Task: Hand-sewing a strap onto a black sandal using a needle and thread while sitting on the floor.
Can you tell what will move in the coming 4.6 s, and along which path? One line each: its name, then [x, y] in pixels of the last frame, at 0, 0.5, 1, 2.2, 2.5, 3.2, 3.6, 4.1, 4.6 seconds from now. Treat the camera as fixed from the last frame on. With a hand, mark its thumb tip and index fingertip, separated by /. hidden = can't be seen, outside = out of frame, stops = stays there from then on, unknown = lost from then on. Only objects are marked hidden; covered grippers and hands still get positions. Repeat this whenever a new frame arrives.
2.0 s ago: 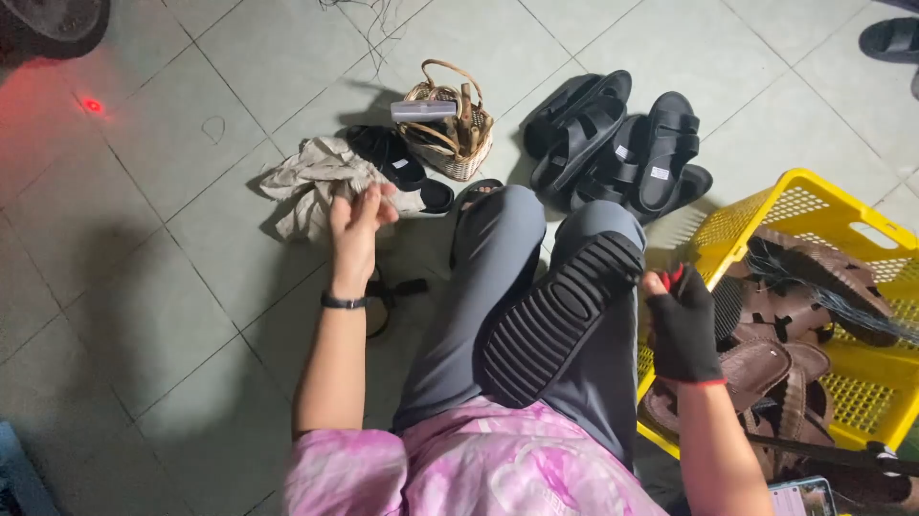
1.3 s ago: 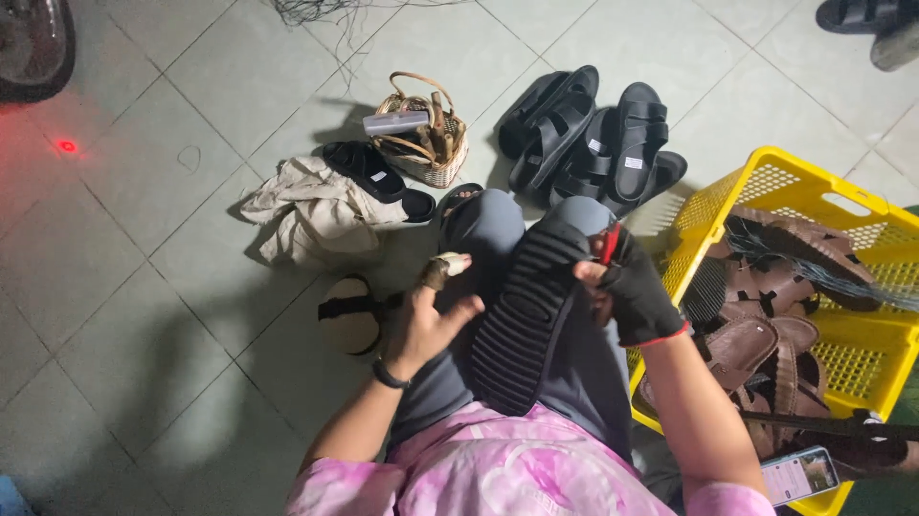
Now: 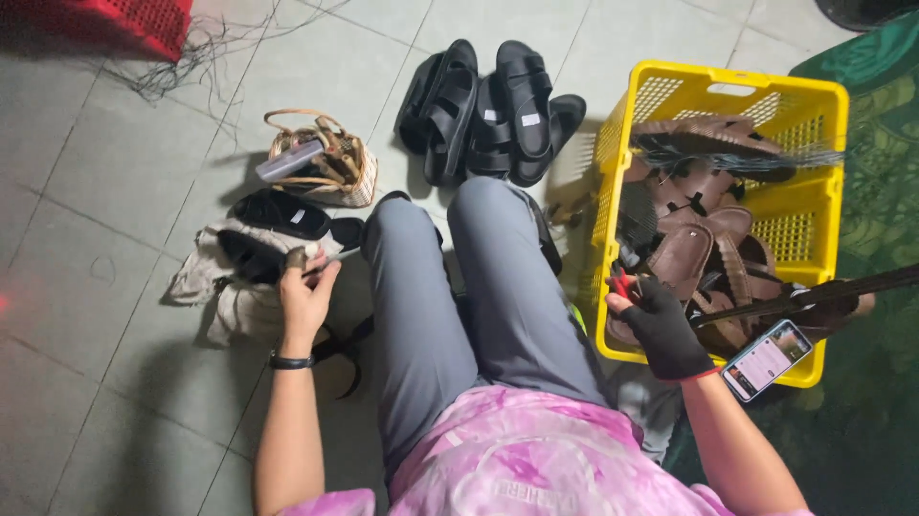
black sandal: [524, 109] [524, 109] [527, 106] [494, 276] [443, 241] [458, 245] stops
red thread snips: [620, 282] [563, 387] stops
wooden-handled sewing awl: hidden hidden hidden hidden [488, 256] [502, 288] [510, 306] [501, 309] [509, 305]
left hand: [337, 263]/[320, 252] [426, 284]/[415, 272] [440, 277]/[433, 274] [501, 351]/[472, 304] [487, 314]/[425, 260] [501, 327]/[452, 259] [496, 321]/[444, 249] stops
right hand: [603, 295]/[610, 293] [580, 264]/[579, 241] [543, 161]/[545, 153] [483, 174]/[482, 149] [466, 263]/[462, 232] [523, 297]/[513, 267] [520, 323]/[489, 301] [528, 319]/[488, 301] [537, 327]/[508, 303]

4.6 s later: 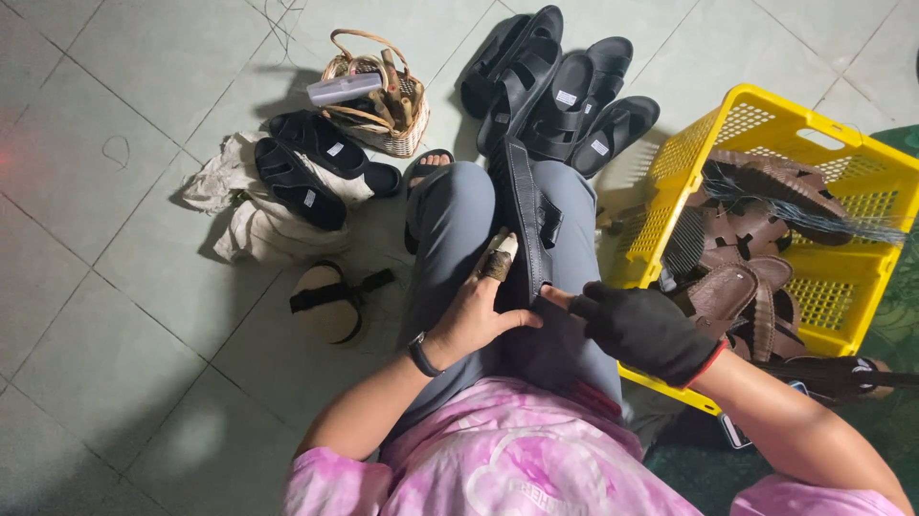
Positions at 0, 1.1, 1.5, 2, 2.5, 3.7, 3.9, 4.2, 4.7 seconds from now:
wooden-handled sewing awl: [563, 302] [555, 298] [581, 320] stops
length of dark thread: hidden hidden hidden hidden hidden [487, 170] [509, 154] [499, 185] [480, 242]
left hand: [543, 322]/[516, 232] [549, 330]/[519, 236] [544, 326]/[512, 236] [540, 329]/[518, 245] [542, 320]/[510, 240] [354, 207]/[321, 184] [311, 206]/[248, 169] [395, 256]/[357, 210] [377, 275]/[367, 261]
right hand: [582, 331]/[559, 299] [550, 313]/[538, 284] [654, 194]/[651, 189] [690, 152]/[707, 138] [704, 110]/[708, 79] [693, 144]/[696, 131] [781, 92]/[791, 88] [623, 198]/[617, 200] [634, 198]/[642, 187]

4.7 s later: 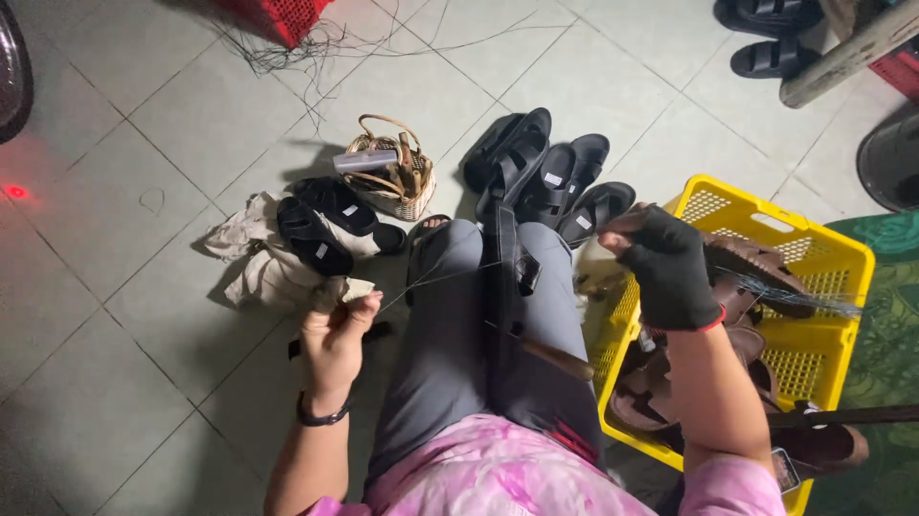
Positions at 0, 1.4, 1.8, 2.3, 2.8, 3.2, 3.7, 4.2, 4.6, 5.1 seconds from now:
wooden-handled sewing awl: [553, 357] [529, 336] [530, 336] [535, 336] [540, 337] [545, 339] [551, 342] [546, 337] [550, 339] [550, 353]
length of dark thread: [467, 271] [462, 315] [494, 329] [548, 314] [545, 313] [546, 319] [550, 317] hidden hidden hidden
left hand: [379, 299]/[372, 287] [435, 305]/[437, 306] [499, 353]/[492, 321] [509, 356]/[494, 308] [522, 358]/[498, 288] [519, 358]/[495, 290] [514, 355]/[499, 291] [515, 353]/[499, 291] [518, 349]/[500, 301] [518, 354]/[497, 311]
right hand: [589, 241]/[595, 233] [525, 355]/[523, 336] [535, 357]/[530, 340] [701, 302]/[689, 285] [543, 355]/[526, 324] [591, 343]/[592, 335] [559, 359]/[537, 322] [553, 357]/[535, 333] [565, 363]/[548, 341] [573, 382]/[554, 357]

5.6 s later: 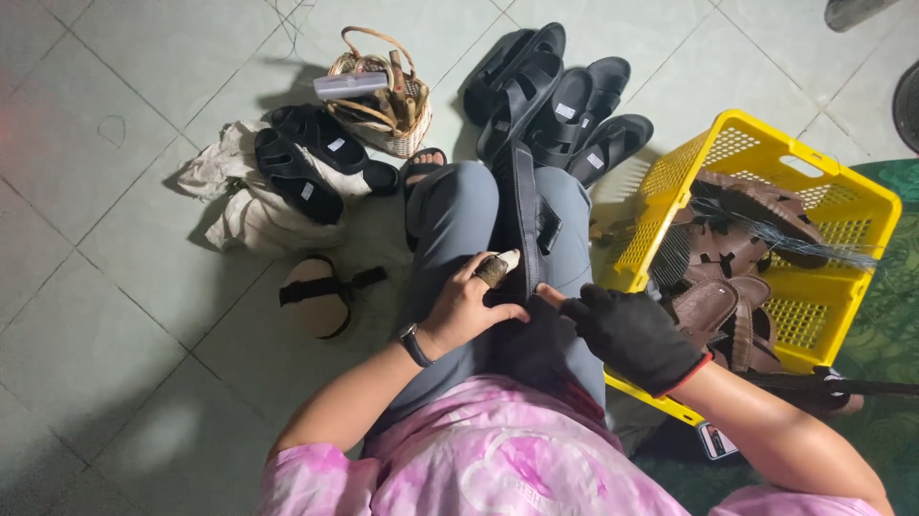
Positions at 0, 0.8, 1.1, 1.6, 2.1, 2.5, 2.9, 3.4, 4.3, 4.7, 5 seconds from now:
wooden-handled sewing awl: [563, 304] [541, 297] [550, 294] [545, 295] [615, 298] [568, 315] [565, 334] [569, 315] [575, 289] [558, 284] [553, 291]
length of dark thread: hidden hidden hidden [511, 284] [564, 289] [543, 303] [552, 293] [561, 284] [518, 280] [489, 277] hidden
left hand: [527, 315]/[505, 265] [527, 310]/[501, 258] [537, 311]/[508, 263] [508, 296]/[507, 282] [534, 297]/[524, 279] [538, 319]/[525, 313] [537, 339]/[527, 341] [530, 315]/[510, 256] [508, 304]/[489, 287] [448, 261]/[438, 267] [491, 294]/[497, 249]
right hand: [576, 333]/[565, 311] [541, 311]/[536, 289] [548, 312]/[542, 288] [552, 310]/[542, 286] [625, 326]/[586, 282] [548, 329]/[545, 307] [529, 344]/[548, 347] [835, 155]/[895, 95] [537, 302]/[534, 294] [546, 298]/[541, 266] [556, 306]/[530, 271]

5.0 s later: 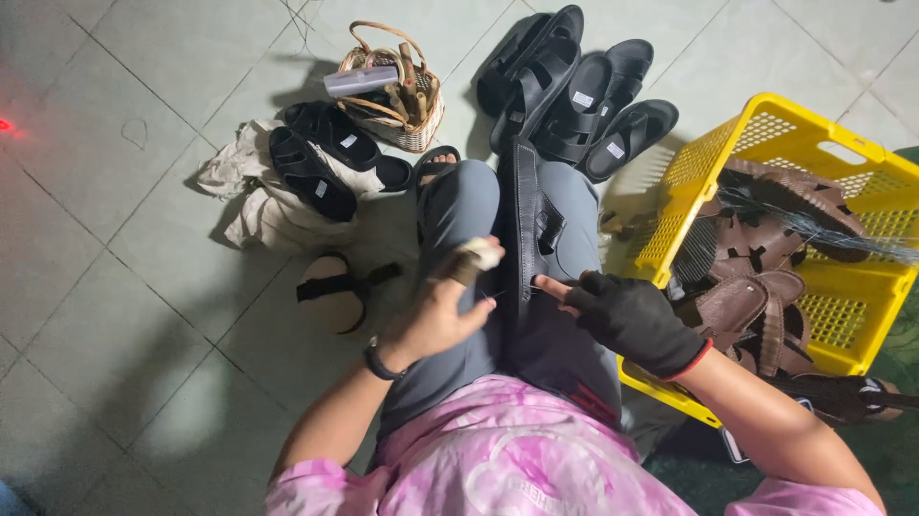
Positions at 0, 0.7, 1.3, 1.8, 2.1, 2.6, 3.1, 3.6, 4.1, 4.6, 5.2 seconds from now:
wooden-handled sewing awl: [563, 297] [565, 295] [567, 292] [558, 297] [562, 305] [572, 314] [559, 360] [565, 325] [569, 326] [572, 326] [575, 300]
length of dark thread: hidden hidden hidden [526, 291] [527, 297] [538, 307] [543, 316] [531, 316] [539, 311] [503, 283] [496, 286]
left hand: [499, 301]/[504, 255] [528, 312]/[522, 249] [540, 316]/[516, 246] [498, 304]/[515, 299] [525, 314]/[518, 288] [528, 311]/[516, 292] [503, 334]/[491, 323] [527, 339]/[514, 342] [531, 331]/[495, 313] [453, 251]/[489, 250] [524, 311]/[483, 291]
right hand: [567, 312]/[539, 277] [579, 320]/[554, 289] [569, 310]/[556, 284] [554, 317]/[548, 284] [562, 322]/[551, 291] [585, 338]/[558, 299] [562, 377]/[555, 353] [573, 349]/[564, 325] [666, 304]/[646, 258] [549, 335]/[546, 326] [539, 307]/[540, 303]

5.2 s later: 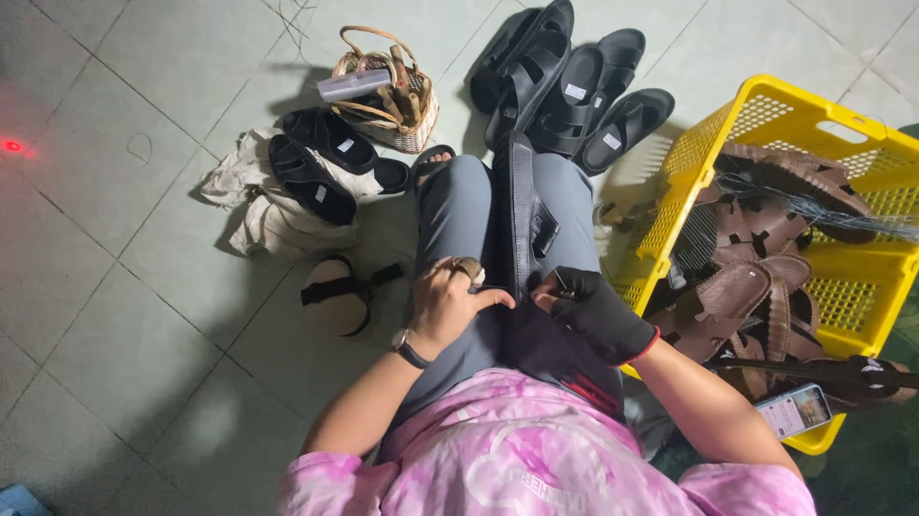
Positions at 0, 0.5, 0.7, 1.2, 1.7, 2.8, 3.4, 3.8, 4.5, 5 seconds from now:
wooden-handled sewing awl: [567, 290] [565, 295] [557, 293] [557, 293] [539, 287] [595, 290] hidden hidden [577, 303] [579, 284]
length of dark thread: [487, 278] [481, 281] [498, 285] hidden hidden [552, 293] [559, 301] hidden hidden [533, 227]
left hand: [517, 302]/[475, 284] [369, 240]/[365, 211] [518, 314]/[501, 248] [523, 308]/[507, 258] [532, 306]/[510, 252] [537, 297]/[520, 280] [513, 312]/[506, 325] [511, 310]/[503, 318] [485, 272]/[502, 296] [516, 301]/[495, 278]
right hand: [532, 298]/[533, 295] [564, 309]/[547, 274] [559, 312]/[533, 276] [569, 314]/[537, 284] [538, 305]/[531, 282] [584, 324]/[577, 303] [598, 300]/[606, 274] [576, 322]/[583, 297] [551, 312]/[549, 300] [535, 296]/[534, 290]

